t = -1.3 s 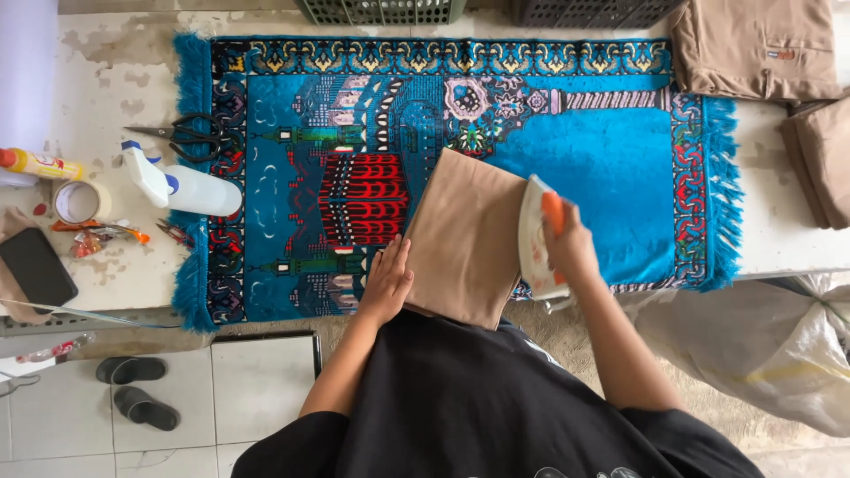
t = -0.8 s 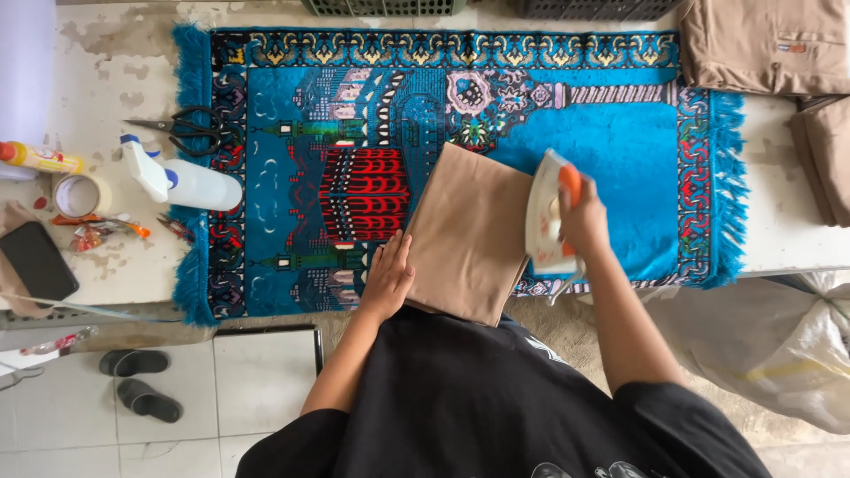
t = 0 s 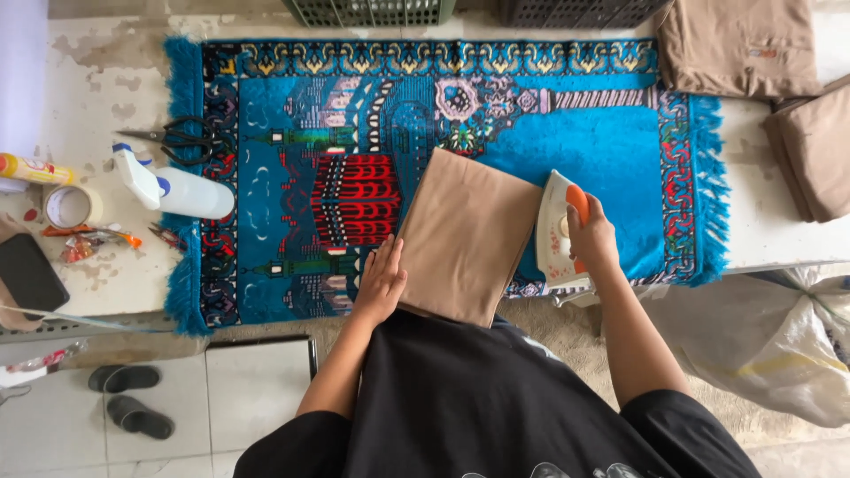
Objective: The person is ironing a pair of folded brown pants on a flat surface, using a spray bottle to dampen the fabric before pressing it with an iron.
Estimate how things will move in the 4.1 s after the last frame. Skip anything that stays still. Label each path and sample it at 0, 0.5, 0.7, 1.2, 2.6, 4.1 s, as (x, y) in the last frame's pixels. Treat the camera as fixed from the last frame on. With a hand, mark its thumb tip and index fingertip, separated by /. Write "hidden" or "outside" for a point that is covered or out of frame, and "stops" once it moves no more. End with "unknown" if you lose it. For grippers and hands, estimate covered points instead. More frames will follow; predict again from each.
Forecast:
white iron with orange handle: (562, 228) (527, 225) (530, 209) (543, 205) (508, 245) (493, 281)
right hand: (570, 206)/(584, 195) (526, 203)/(542, 187) (534, 181)/(549, 171) (555, 174)/(570, 168) (506, 233)/(522, 217) (494, 277)/(511, 257)

